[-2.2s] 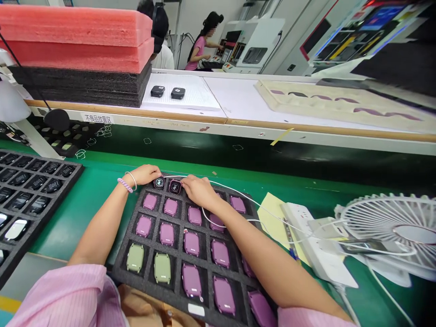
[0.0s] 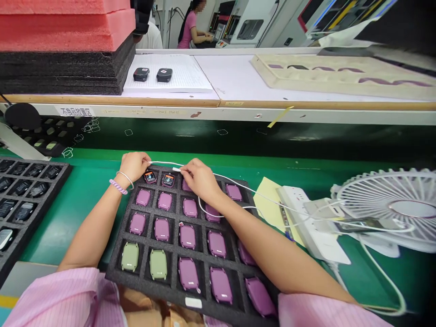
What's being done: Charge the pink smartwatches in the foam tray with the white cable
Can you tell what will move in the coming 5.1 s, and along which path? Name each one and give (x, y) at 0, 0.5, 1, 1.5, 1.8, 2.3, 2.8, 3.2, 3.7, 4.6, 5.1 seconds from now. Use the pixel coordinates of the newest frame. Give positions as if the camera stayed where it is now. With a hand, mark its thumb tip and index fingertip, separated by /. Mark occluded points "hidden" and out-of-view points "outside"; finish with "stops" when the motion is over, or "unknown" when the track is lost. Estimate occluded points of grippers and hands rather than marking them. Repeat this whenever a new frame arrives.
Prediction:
white charging cable: (217, 175) (235, 176) (233, 176) (227, 173) (226, 172) (227, 172) (228, 173) (227, 173) (225, 174) (241, 180) (247, 179)
white charging cable: (213, 215) (251, 229) (269, 243) (270, 245) (264, 240) (264, 241) (269, 243) (270, 246) (272, 252) (275, 250) (277, 250)
pink smartwatch: (234, 192) (234, 192) (234, 192) (239, 192) (231, 192) (233, 191) (242, 195) (242, 198) (232, 197) (283, 178) (290, 177)
left hand: (149, 163)/(151, 164) (189, 186)/(189, 188) (190, 184)/(193, 180) (192, 173)/(190, 179) (192, 172)/(187, 180) (191, 174)/(185, 182) (192, 173)/(186, 181) (192, 174)/(185, 183) (190, 175)/(185, 183) (214, 188)/(212, 190) (218, 189)/(216, 189)
right hand: (184, 171)/(179, 174) (273, 181)/(261, 184) (254, 192)/(244, 194) (250, 191)/(238, 192) (241, 187)/(231, 187) (243, 188)/(235, 187) (251, 190)/(242, 193) (250, 192)/(246, 197) (229, 191)/(240, 199) (289, 177)/(267, 171) (295, 178)/(273, 169)

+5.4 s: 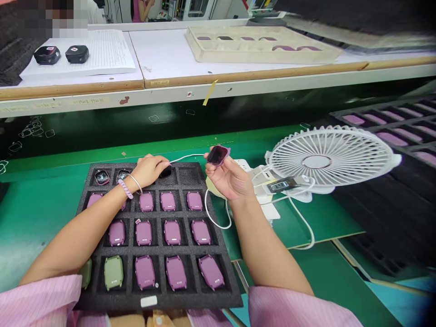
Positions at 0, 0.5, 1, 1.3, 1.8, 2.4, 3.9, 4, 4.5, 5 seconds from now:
white charging cable: (190, 155) (191, 160) (190, 160) (190, 171) (175, 154) (159, 170) (143, 184) (143, 183) (142, 184) (146, 180)
white charging cable: (217, 225) (217, 226) (215, 225) (216, 225) (217, 227) (217, 239) stops
pink smartwatch: (165, 172) (168, 177) (168, 176) (171, 175) (171, 182) stops
pink smartwatch: (217, 155) (216, 158) (214, 160) (208, 161) (196, 180) (186, 179) (188, 176) (187, 177) (189, 176) (192, 170)
left hand: (169, 163)/(170, 167) (170, 167)/(172, 174) (168, 169)/(173, 174) (169, 178)/(174, 175) (150, 153)/(147, 155) (103, 185)/(103, 190) (94, 196)/(101, 197) (96, 193)/(102, 196) (100, 195)/(104, 202) (99, 193)/(97, 205)
right hand: (220, 156)/(209, 151) (218, 160)/(209, 153) (218, 162)/(209, 153) (213, 163)/(203, 156) (192, 185)/(188, 178) (191, 182)/(192, 182) (185, 177)/(188, 177) (185, 177)/(190, 176) (186, 182)/(190, 181) (195, 170)/(191, 163)

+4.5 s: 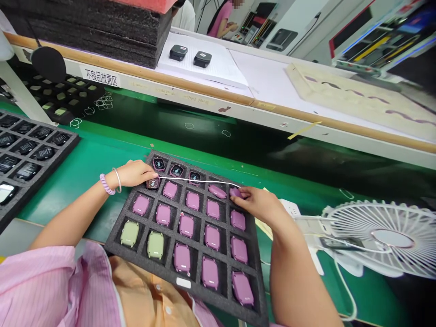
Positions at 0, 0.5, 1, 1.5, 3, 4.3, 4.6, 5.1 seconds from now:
white charging cable: (199, 181) (204, 179) (203, 179) (203, 179) (219, 175) (212, 174) (208, 174) (212, 175)
pink smartwatch: (217, 192) (217, 192) (217, 192) (217, 192) (217, 192) (217, 192) (217, 191) (262, 183)
pink smartwatch: (236, 193) (264, 189) (265, 191) (263, 191) (262, 193) (239, 198) (238, 198) (236, 196)
pink smartwatch: (170, 190) (170, 190) (170, 190) (170, 190) (178, 180) (174, 183) stops
left hand: (156, 175)/(152, 182) (157, 173)/(147, 182) (157, 174)/(147, 183) (156, 175)/(148, 183) (183, 171)/(176, 176) (175, 173)/(174, 180) stops
right hand: (232, 198)/(234, 198) (273, 189)/(261, 182) (269, 190)/(261, 185) (270, 191)/(260, 185) (269, 192)/(260, 187) (238, 189)/(234, 191) (213, 193)/(211, 191) (273, 184)/(251, 174)

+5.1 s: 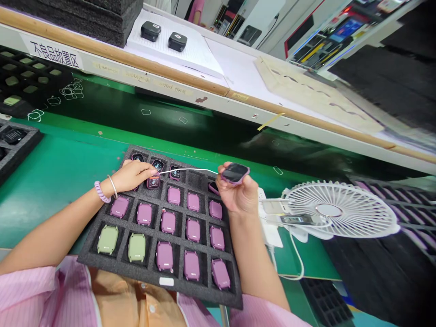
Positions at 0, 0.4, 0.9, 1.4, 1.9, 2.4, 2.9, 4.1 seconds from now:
white charging cable: (191, 169) (188, 169) (191, 172) (209, 185) (209, 166) (207, 165) hidden (205, 205)
pink smartwatch: (235, 174) (229, 176) (234, 176) (280, 181) (272, 181) (228, 182) (200, 185) (197, 185)
pink smartwatch: (174, 195) (174, 195) (174, 195) (174, 188) (174, 181) (179, 176) hidden (177, 200)
left hand: (154, 170)/(154, 177) (154, 171)/(155, 177) (158, 178)/(155, 186) (178, 200)/(177, 202) (184, 184)/(180, 185) (190, 164)/(185, 173) unknown
right hand: (245, 175)/(225, 166) (238, 178)/(219, 169) (245, 178)/(224, 169) (294, 180)/(264, 170) (290, 184)/(253, 169) (229, 182)/(221, 173) (202, 174)/(202, 186) (173, 205)/(174, 200)

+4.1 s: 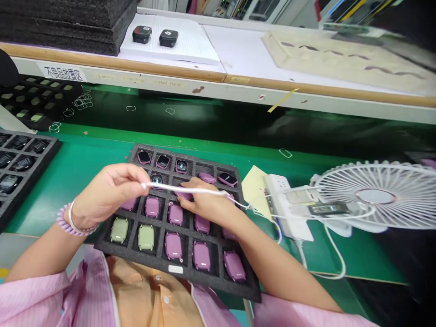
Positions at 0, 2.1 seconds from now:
white charging cable: (194, 190) (172, 196)
pink smartwatch: (185, 194) (217, 183)
left hand: (147, 190)/(144, 193) (136, 192)/(134, 201)
right hand: (181, 198)/(182, 194) (220, 180)/(205, 175)

